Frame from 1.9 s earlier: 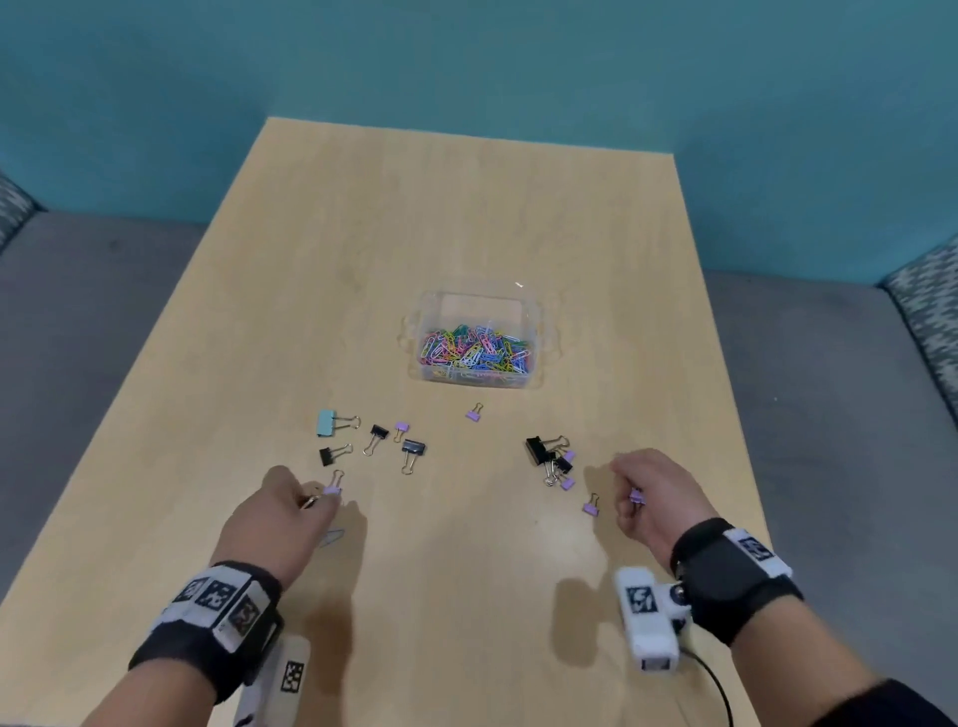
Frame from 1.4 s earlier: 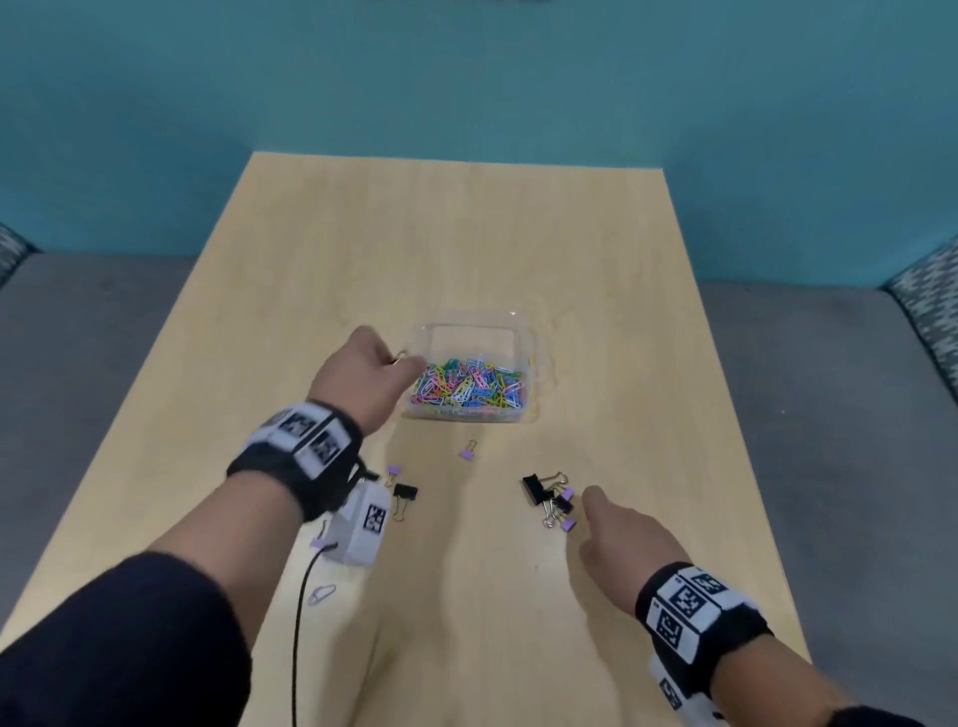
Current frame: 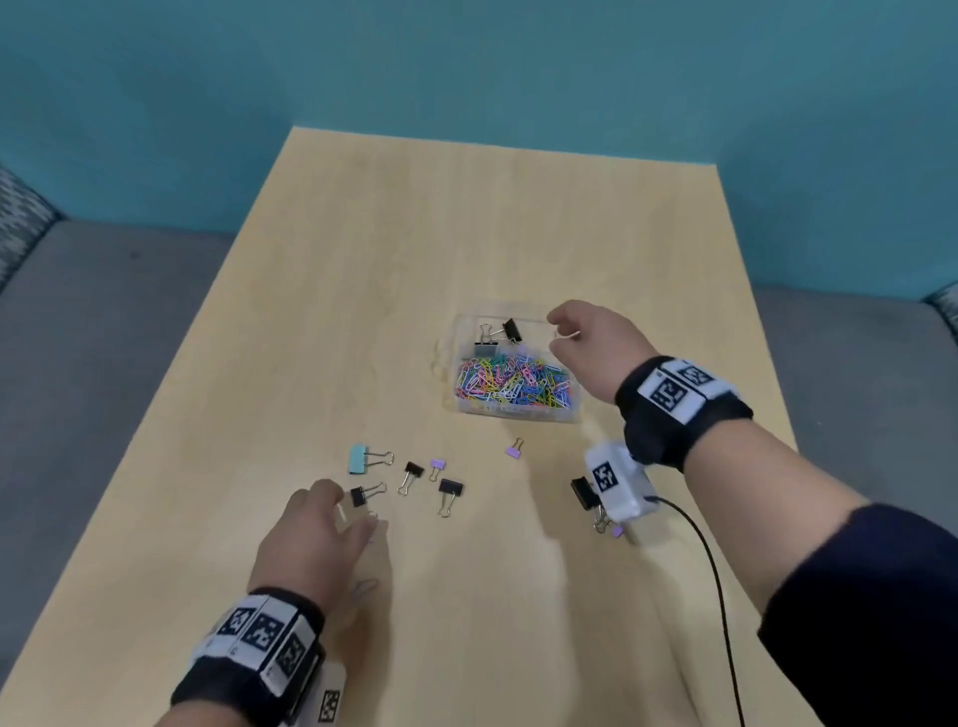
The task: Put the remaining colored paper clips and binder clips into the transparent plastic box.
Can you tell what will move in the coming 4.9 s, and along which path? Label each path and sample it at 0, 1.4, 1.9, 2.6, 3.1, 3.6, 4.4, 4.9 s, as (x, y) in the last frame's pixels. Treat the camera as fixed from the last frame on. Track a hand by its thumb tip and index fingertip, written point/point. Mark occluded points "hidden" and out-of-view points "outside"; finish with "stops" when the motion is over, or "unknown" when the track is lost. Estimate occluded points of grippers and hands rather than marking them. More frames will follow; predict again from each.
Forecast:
teal binder clip: (361, 459) (361, 459) (361, 459) (359, 459) (454, 385) (532, 324) stops
small black binder clip: (361, 495) (368, 497) hidden hidden (423, 378) hidden hidden hidden
small black binder clip: (610, 509) (610, 509) (609, 507) (633, 460) (652, 425) hidden hidden hidden
left hand: (372, 517)/(346, 507) (380, 493)/(360, 500) (336, 472)/(331, 462) (383, 466)/(355, 464) (435, 362)/(439, 348) (490, 323)/(497, 300) (416, 474)/(420, 468) (397, 486)/(407, 485)
right hand: (558, 340)/(547, 319) (650, 520)/(642, 514) (608, 506)/(621, 496) (610, 505)/(615, 491) (643, 404)/(645, 411) (553, 302)/(553, 302) (612, 495)/(609, 492) (635, 496)/(623, 490)

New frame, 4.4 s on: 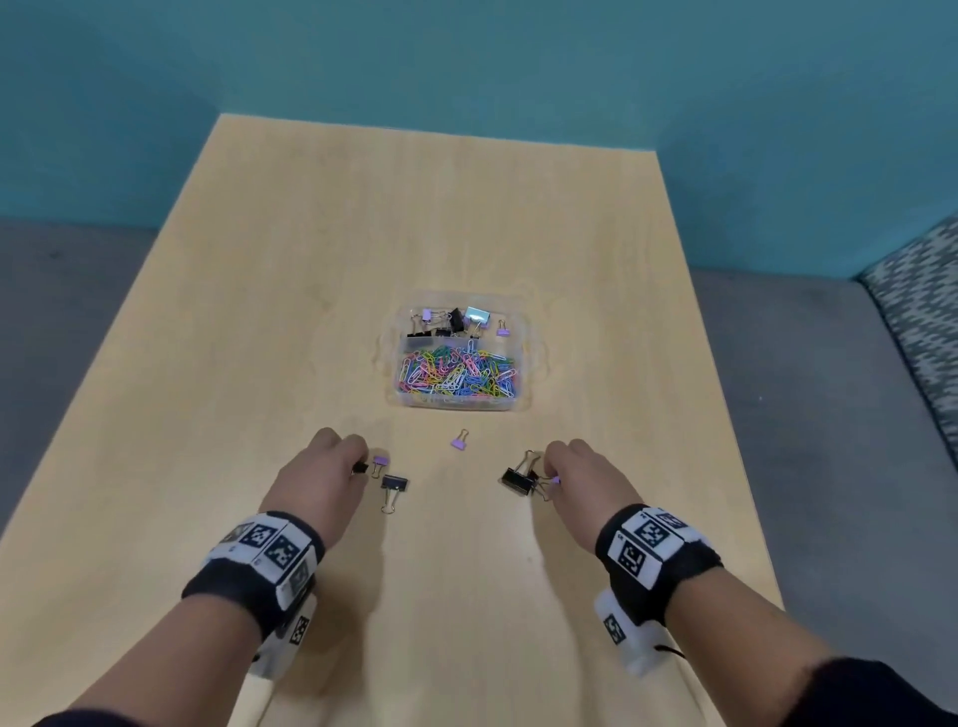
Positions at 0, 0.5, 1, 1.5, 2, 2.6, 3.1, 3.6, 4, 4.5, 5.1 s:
small black binder clip: (359, 468) hidden hidden hidden (339, 475) hidden hidden hidden hidden hidden hidden
medium black binder clip: (394, 486) (394, 486) (398, 486) (384, 480) (369, 474) (400, 461) (404, 448) (411, 443) hidden hidden hidden
large black binder clip: (516, 480) (516, 480) (520, 474) (509, 469) (594, 428) hidden hidden hidden hidden hidden hidden
left hand: (358, 472)/(362, 465) (338, 486)/(348, 484) (385, 459)/(368, 472) (386, 489)/(397, 478) (344, 445)/(351, 455) (389, 450)/(373, 445) (385, 463)/(373, 463) (372, 450)/(382, 445) (423, 435)/(404, 438) (408, 438)/(396, 441) (457, 285)/(447, 288)
right hand: (556, 481)/(552, 477) (577, 480)/(565, 475) (504, 471)/(539, 460) (498, 470)/(524, 462) (589, 425)/(591, 440) (501, 300)/(499, 301) (528, 332)/(524, 334) (532, 480)/(524, 467) (514, 481)/(505, 469) (450, 440)/(452, 424) (489, 457)/(481, 461)

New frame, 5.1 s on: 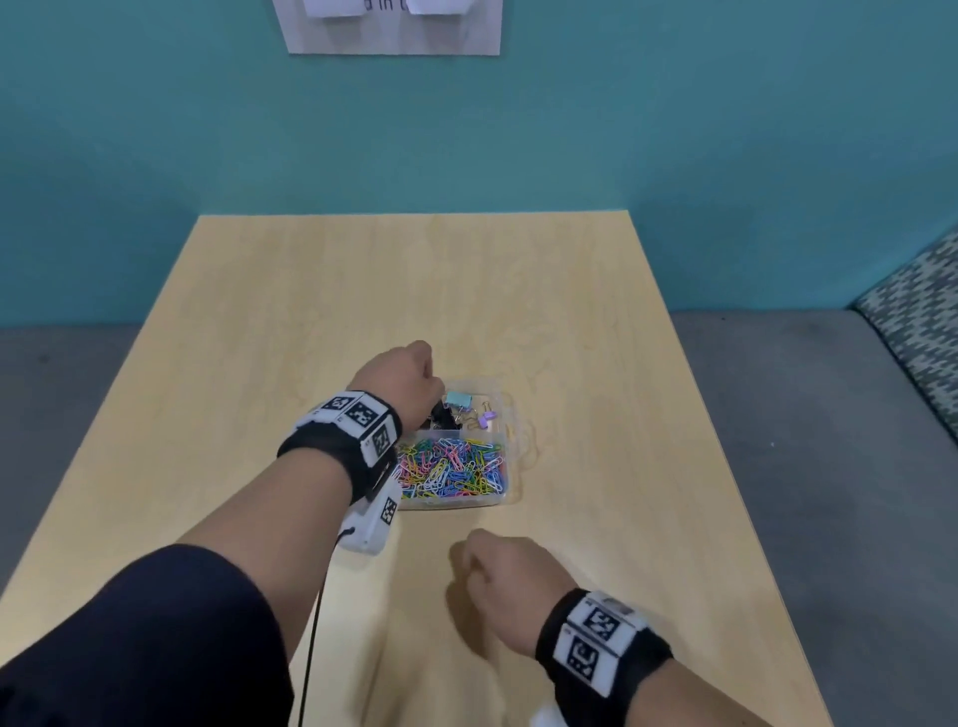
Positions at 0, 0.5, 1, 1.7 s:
blue paper clip: hidden outside outside (409, 538)
left hand: (431, 380)/(421, 384) (257, 630)/(257, 626) outside (407, 542)/(398, 535)
right hand: (476, 573)/(469, 576) (458, 385)/(453, 390) (496, 524)/(485, 518) outside

